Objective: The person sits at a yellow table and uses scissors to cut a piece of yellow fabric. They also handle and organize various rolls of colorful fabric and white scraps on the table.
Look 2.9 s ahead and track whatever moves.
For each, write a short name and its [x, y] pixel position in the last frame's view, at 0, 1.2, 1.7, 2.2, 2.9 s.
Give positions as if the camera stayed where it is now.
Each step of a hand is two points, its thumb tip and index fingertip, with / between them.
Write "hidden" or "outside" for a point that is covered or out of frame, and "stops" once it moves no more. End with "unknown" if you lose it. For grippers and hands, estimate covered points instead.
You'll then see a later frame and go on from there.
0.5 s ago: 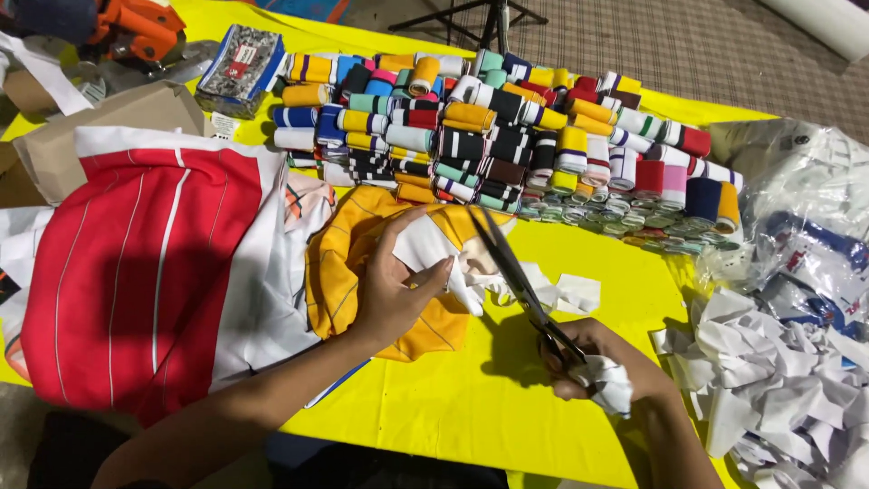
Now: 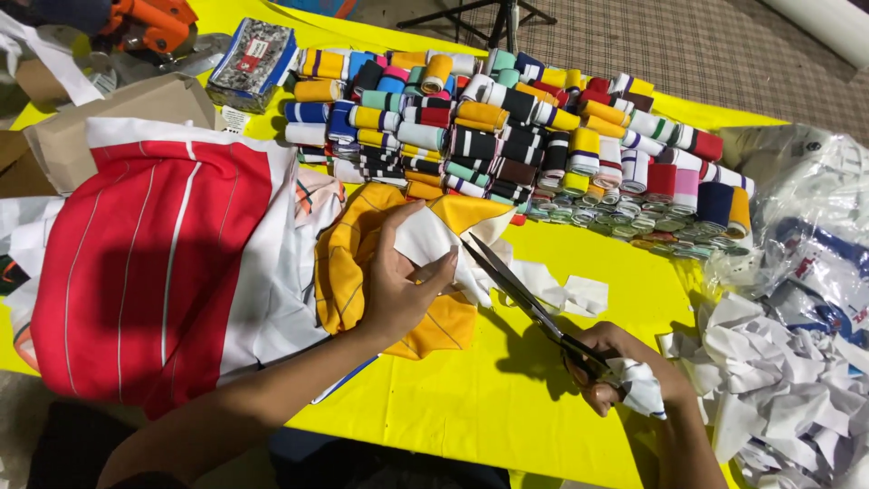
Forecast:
large black-handled scissors: [540, 318] [525, 311] stops
left hand: [453, 258]/[425, 208] [469, 277]/[433, 211] stops
right hand: [600, 398]/[581, 352] [544, 374]/[563, 384] [554, 374]/[564, 380] [548, 370]/[562, 378] [543, 368]/[565, 378]

